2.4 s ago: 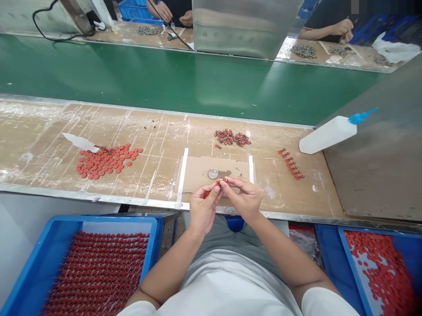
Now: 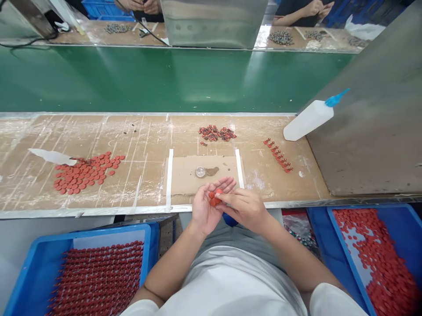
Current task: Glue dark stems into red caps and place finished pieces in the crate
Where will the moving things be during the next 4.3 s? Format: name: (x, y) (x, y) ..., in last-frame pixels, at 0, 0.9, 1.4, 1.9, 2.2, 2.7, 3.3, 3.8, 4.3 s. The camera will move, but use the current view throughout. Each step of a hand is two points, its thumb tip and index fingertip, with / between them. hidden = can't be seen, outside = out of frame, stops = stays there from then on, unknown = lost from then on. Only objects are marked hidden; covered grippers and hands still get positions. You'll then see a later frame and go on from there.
red round cap: (216, 201) (205, 187) (192, 190) (186, 186) (186, 185) (187, 185) (187, 184) (196, 187) (199, 188)
small dark stem: (203, 144) (203, 144) (203, 143) (213, 149) (206, 162) (201, 165) (210, 158) (213, 167) (207, 184)
handful of red caps: (214, 196) (203, 200) (192, 198) (182, 197) (176, 196) hidden hidden hidden (186, 200)
left hand: (212, 182)/(227, 179) (203, 189)/(205, 184) (189, 192)/(191, 187) (183, 189)/(184, 183) (186, 188)/(184, 182) (185, 187)/(185, 182) (186, 187)/(185, 182) (193, 191)/(195, 184) (196, 192)/(196, 185)
right hand: (223, 209)/(215, 198) (214, 193)/(208, 182) (203, 144)/(203, 145) (211, 151)/(212, 146) (207, 167)/(205, 161) (204, 169)/(200, 164) (212, 158)/(213, 154) (215, 168)/(212, 168) (207, 192)/(209, 183)

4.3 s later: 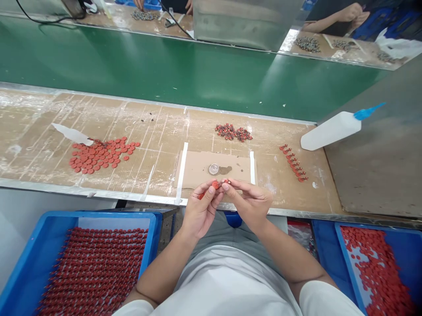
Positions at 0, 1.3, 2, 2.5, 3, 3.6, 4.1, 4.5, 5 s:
red round cap: (216, 184) (212, 185) (219, 184) (226, 183) (228, 183) (228, 184) (232, 183) stops
small dark stem: (226, 182) (218, 184) (224, 182) (230, 181) (232, 180) (232, 181) (237, 181) stops
handful of red caps: (202, 195) (198, 197) (202, 195) (208, 194) (209, 194) (208, 195) (210, 195) stops
left hand: (213, 188)/(213, 182) (212, 190)/(210, 183) (216, 189)/(213, 187) (221, 187)/(218, 186) (223, 188)/(220, 186) (222, 188)/(219, 185) (226, 189)/(222, 185) stops

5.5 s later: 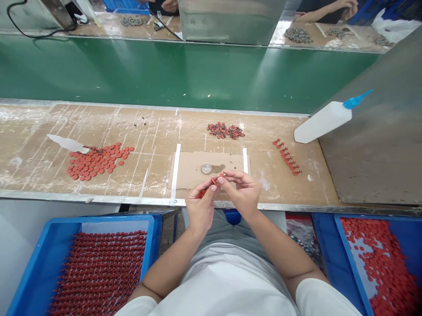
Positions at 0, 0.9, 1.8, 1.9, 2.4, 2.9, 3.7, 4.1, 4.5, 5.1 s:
red round cap: (215, 181) (219, 190) (305, 181) (304, 179) (301, 178) stops
small dark stem: (222, 176) (223, 185) (311, 184) (311, 183) (306, 179) stops
red round cap: hidden hidden hidden hidden hidden (226, 194) (220, 185) (206, 182) (200, 185) (200, 185)
handful of red caps: (201, 193) (202, 198) (220, 193) (220, 194) (225, 192) (226, 201) (212, 195) (205, 192) (200, 195) hidden
left hand: (215, 186)/(211, 180) (219, 196)/(212, 192) (219, 179)/(225, 180) (219, 179)/(226, 179) (219, 178)/(235, 176) (222, 179)/(242, 178) (220, 188)/(220, 180) (202, 183)/(205, 178) (197, 186)/(199, 181) (197, 186)/(199, 182)
right hand: (220, 181)/(223, 173) (223, 195)/(224, 185) (309, 182)/(313, 179) (308, 182)/(310, 178) (305, 182)/(312, 178) (231, 200)/(224, 191) (225, 189)/(226, 183) (239, 140)/(240, 135) (234, 141)/(236, 138) (239, 138)/(242, 137)

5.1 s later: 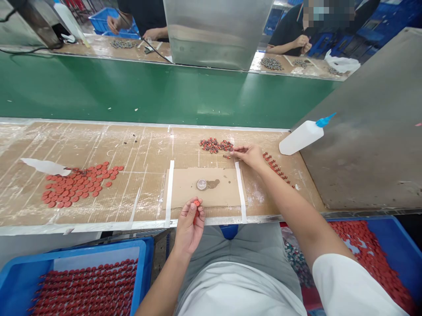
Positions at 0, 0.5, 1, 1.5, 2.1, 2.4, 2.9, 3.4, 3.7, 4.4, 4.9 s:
red round cap: (196, 203) (197, 201) (210, 200) hidden hidden hidden hidden (229, 178) (228, 185) (217, 193) (202, 195)
small dark stem: (236, 150) (240, 151) (238, 152) (244, 180) (248, 183) (242, 173) (243, 163) (241, 150) (236, 182) (224, 189) (221, 186)
handful of red caps: hidden hidden (206, 212) hidden hidden hidden hidden (226, 187) (223, 195) hidden hidden
left hand: (194, 205)/(195, 200) (195, 204)/(195, 198) (208, 201)/(210, 196) (241, 180)/(244, 181) (245, 183)/(245, 181) (239, 172)/(236, 173) (244, 157)/(242, 158) (224, 179)/(230, 168) (223, 185)/(230, 176) (216, 197)/(214, 186) (201, 197)/(201, 192)
right hand: (231, 153)/(234, 151) (235, 155)/(237, 151) (235, 157)/(236, 153) (247, 185)/(246, 180) (256, 193)/(248, 190) (255, 174)/(254, 167) (247, 161)/(246, 159) (239, 151)/(239, 150) (236, 185)/(231, 182) (220, 193)/(220, 191) (218, 189)/(216, 187)

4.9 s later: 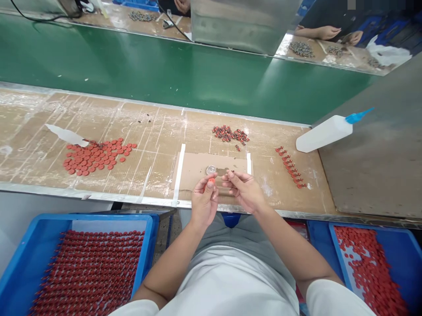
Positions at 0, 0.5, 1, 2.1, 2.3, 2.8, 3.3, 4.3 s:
red round cap: (212, 179) (195, 180) (195, 180) (199, 179) (199, 179) (198, 179) (202, 180) (211, 184)
small dark stem: (231, 173) (248, 166) (242, 167) (215, 164) (215, 164) (214, 164) (229, 160) (221, 182)
left hand: (212, 181)/(212, 177) (195, 182)/(193, 177) (195, 183)/(193, 177) (199, 183)/(199, 177) (199, 182)/(198, 176) (198, 183)/(197, 177) (202, 184)/(200, 178) (210, 188)/(209, 181)
right hand: (228, 175)/(226, 174) (249, 168)/(246, 162) (246, 170)/(240, 168) (217, 166)/(215, 161) (217, 167)/(214, 163) (215, 168)/(213, 165) (232, 158)/(229, 159) (221, 189)/(222, 183)

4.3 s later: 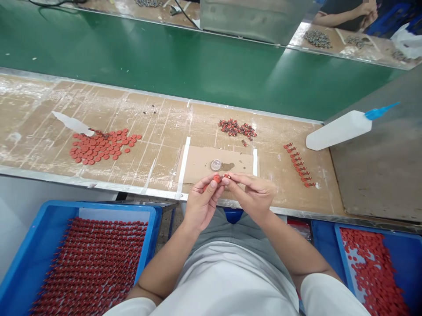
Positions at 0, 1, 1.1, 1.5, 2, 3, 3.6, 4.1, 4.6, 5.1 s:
red round cap: (216, 178) (214, 178) (215, 178) (217, 179) (223, 180) (237, 180) (256, 180) (308, 185) stops
small dark stem: (227, 176) (222, 177) (222, 178) (225, 178) (230, 177) (245, 177) (264, 179) (314, 189) (309, 184) (309, 184)
handful of red caps: (205, 188) (203, 189) (202, 189) (204, 190) (209, 189) (221, 189) (228, 191) (233, 192) (240, 193) (239, 193)
left hand: (215, 182)/(214, 175) (214, 182)/(213, 176) (214, 183)/(213, 177) (217, 183)/(216, 177) (222, 183)/(219, 182) (235, 184)/(232, 182) (231, 182)/(234, 182) (233, 178)/(238, 181) (236, 175)/(251, 176) (233, 178)/(251, 179)
right hand: (226, 183)/(228, 177) (222, 183)/(224, 177) (223, 183)/(223, 177) (225, 185)/(226, 179) (229, 183)/(231, 177) (241, 183)/(243, 174) (261, 182)/(263, 177) (307, 189)/(312, 185) (308, 193)/(313, 190) (239, 206)/(241, 198)

